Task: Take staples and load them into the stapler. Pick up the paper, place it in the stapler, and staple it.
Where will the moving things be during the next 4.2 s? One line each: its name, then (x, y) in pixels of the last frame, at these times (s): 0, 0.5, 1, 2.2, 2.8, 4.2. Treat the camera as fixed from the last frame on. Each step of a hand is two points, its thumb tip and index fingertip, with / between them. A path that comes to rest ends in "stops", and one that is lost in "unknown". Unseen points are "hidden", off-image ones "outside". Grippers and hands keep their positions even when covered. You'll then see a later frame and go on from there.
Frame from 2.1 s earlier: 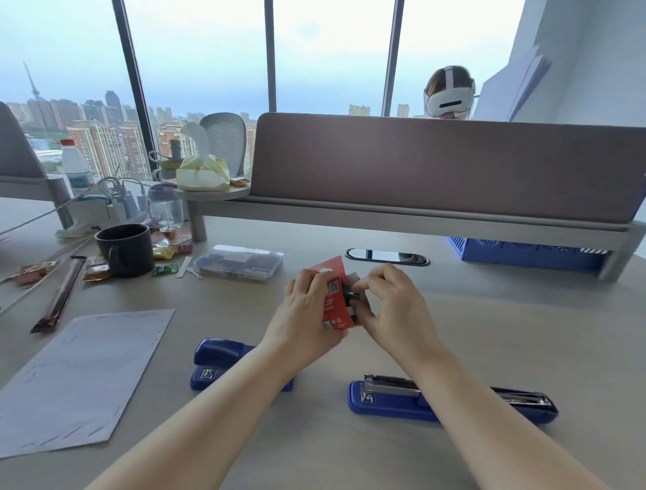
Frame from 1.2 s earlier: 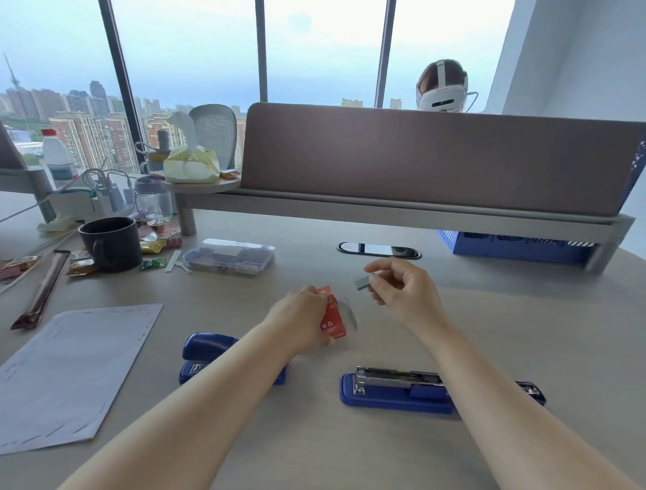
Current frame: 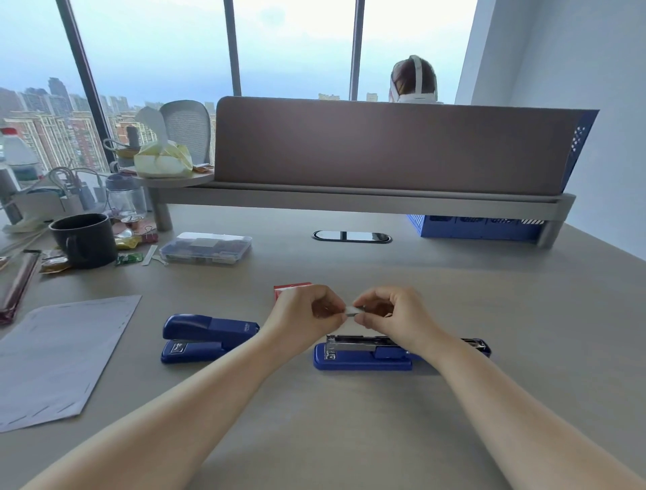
strip of staples: (352, 311) (352, 337) hidden hidden hidden hidden
blue stapler: (368, 355) (365, 355) (363, 354) (367, 344) (371, 346) (359, 344)
left hand: (346, 316)/(347, 311) (344, 358)/(340, 338) (344, 358)/(338, 341) (340, 341)/(331, 333) (337, 341)/(336, 333) (328, 355)/(309, 321)
right hand: (350, 319)/(352, 310) (354, 343)/(354, 337) (357, 325)/(356, 321) (431, 363)/(444, 348) (436, 321)/(461, 301) (326, 291)/(357, 324)

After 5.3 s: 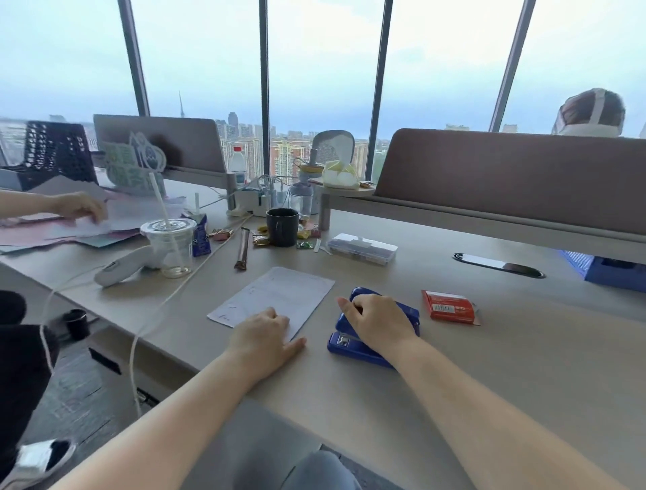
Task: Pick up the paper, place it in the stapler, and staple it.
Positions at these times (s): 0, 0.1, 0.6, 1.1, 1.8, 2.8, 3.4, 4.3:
blue stapler: (368, 340) (368, 339) (362, 334) (363, 337) (369, 338) (358, 340) (358, 343) (355, 346)
white paper: (275, 300) (275, 300) (282, 301) (285, 305) (299, 313) (287, 313) (289, 312) (293, 318)
left hand: (305, 333)/(285, 324) (301, 330)/(285, 324) (272, 333)/(287, 312) (279, 341)/(301, 335) (303, 348)/(314, 355) (289, 353)/(302, 357) (290, 340)/(295, 319) (246, 337)/(275, 325)
right hand: (339, 295)/(358, 324) (338, 294)/(355, 323) (334, 293)/(350, 321) (334, 295)/(350, 319) (336, 299)/(343, 322) (302, 293)/(307, 309) (310, 299)/(302, 295) (316, 307)/(306, 298)

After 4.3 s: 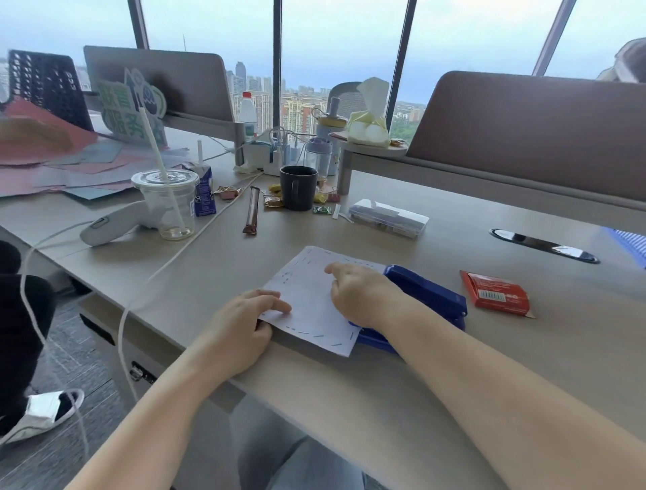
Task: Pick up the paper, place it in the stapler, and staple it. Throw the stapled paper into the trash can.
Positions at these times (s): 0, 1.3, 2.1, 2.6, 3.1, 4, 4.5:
blue stapler: (386, 334) hidden (404, 332) (404, 332) (404, 332) (404, 332) hidden
white paper: (315, 298) (273, 276) (352, 275) (560, 306) outside outside hidden
left hand: (257, 318)/(291, 304) (231, 280)/(233, 287) (380, 202)/(377, 214) (524, 216)/(548, 220) (636, 263)/(636, 273) outside unknown
right hand: (340, 285)/(327, 273) (309, 297)/(314, 287) (424, 215)/(413, 236) (582, 233)/(569, 235) outside outside unknown

